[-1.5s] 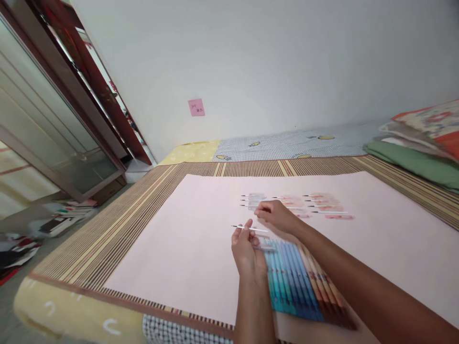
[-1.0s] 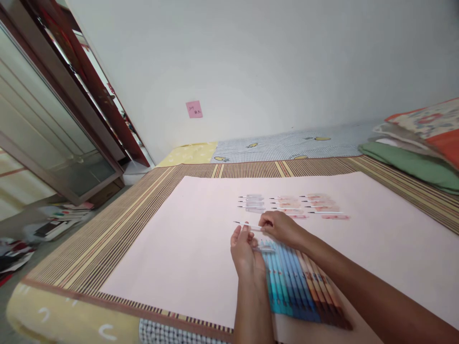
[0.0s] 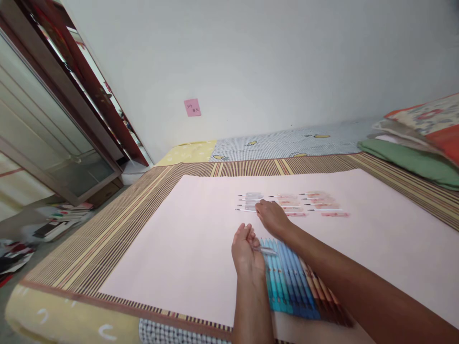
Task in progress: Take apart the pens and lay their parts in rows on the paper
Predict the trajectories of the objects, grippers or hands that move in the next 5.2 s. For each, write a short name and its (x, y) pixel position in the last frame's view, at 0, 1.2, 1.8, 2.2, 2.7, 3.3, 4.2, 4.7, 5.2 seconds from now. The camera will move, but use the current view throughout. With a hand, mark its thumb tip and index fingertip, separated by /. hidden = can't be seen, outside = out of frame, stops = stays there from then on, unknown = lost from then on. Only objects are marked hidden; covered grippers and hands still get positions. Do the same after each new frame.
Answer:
translucent gray pen barrel: (265, 249) (265, 251) (265, 250) (266, 250) (266, 251) (264, 245) (256, 213) (253, 214) (251, 213)
left hand: (249, 226)/(244, 224) (247, 226)/(244, 224) (249, 225)/(246, 223) (248, 224)/(247, 224) (245, 223)/(246, 224) (226, 221)/(240, 217) (242, 225)/(243, 223) stops
right hand: (260, 211)/(259, 213) (253, 200)/(246, 199) (256, 212)/(255, 209) (256, 211)/(255, 210) (256, 210)/(254, 209) (264, 248)/(261, 248) (263, 211)/(262, 213) (259, 214)/(259, 215) (256, 213)/(255, 213)

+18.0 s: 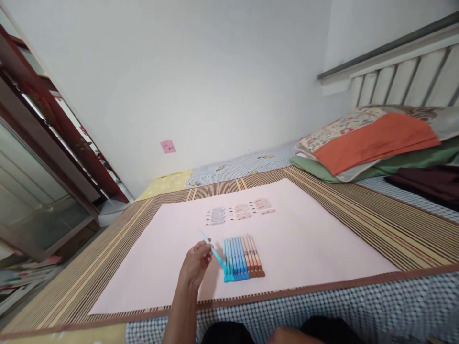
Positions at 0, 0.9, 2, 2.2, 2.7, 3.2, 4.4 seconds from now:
turquoise pen upper barrel: (222, 263) (253, 208) (258, 213) (259, 212) (258, 214) (257, 216) (239, 229)
light blue pen lower barrel: (207, 241) (233, 218) (236, 219) (237, 218) (235, 219) (234, 220) (234, 224)
left hand: (213, 244)/(210, 245) (243, 216)/(240, 214) (229, 212)/(239, 231) (239, 215)/(238, 211) (239, 216)/(237, 215) (236, 218)/(235, 223) (229, 222)/(233, 226)
right hand: outside (249, 212)/(249, 220) (244, 211)/(247, 221) (247, 212)/(251, 224) (244, 213)/(248, 222) (244, 214)/(247, 222) (228, 228)/(233, 244)

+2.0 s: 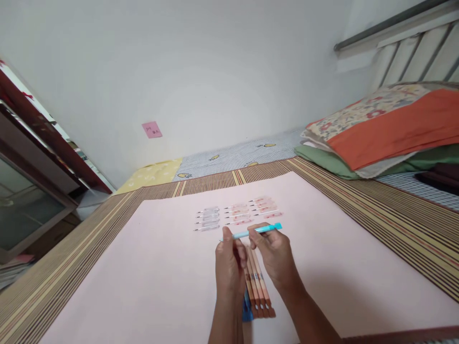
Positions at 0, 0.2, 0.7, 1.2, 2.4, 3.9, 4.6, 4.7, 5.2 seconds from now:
turquoise pen upper barrel: (269, 228) (270, 227) (268, 229) (267, 230) (238, 245) (236, 263) (257, 276) (259, 276) (234, 264)
light blue pen lower barrel: (236, 237) (238, 234) (234, 235) (232, 234) (231, 235) (231, 237) (259, 249) (261, 247) (276, 219)
white pen refill: hidden hidden hidden hidden (239, 233) (265, 223) hidden hidden hidden
left hand: (226, 226)/(240, 253) (242, 234)/(239, 223) (241, 233)/(238, 228) (237, 233)/(234, 238) (225, 232)/(230, 238) (234, 236)/(233, 232) (264, 247)/(262, 248) (265, 246)/(263, 246) (234, 235)/(234, 235)
right hand: (249, 227)/(251, 238) (253, 226)/(256, 241) (248, 228)/(252, 237) (248, 228)/(250, 236) (225, 248)/(231, 268) (281, 218)/(279, 217) (271, 252)/(265, 251) (275, 248)/(270, 249) (284, 218)/(280, 219)

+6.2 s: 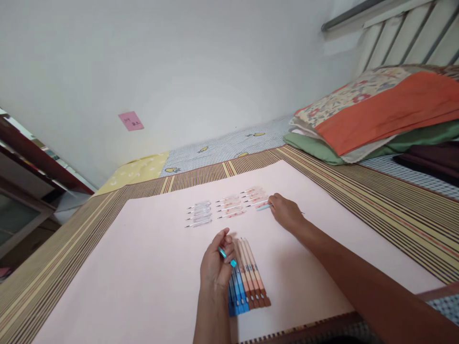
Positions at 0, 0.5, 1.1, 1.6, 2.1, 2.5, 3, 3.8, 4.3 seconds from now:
turquoise pen upper barrel: (228, 258) (229, 258) (220, 257) stops
white pen refill: hidden hidden (273, 215) (289, 231) (276, 225) (263, 213) (261, 211) (258, 211) (254, 212)
right hand: (273, 204)/(269, 205) (273, 205)/(270, 205) (273, 199)/(270, 206) (297, 220)/(292, 223) (293, 223)/(291, 229) (276, 209)/(275, 215) (273, 206)/(272, 212) (264, 215)/(264, 217) (259, 220)/(255, 215)

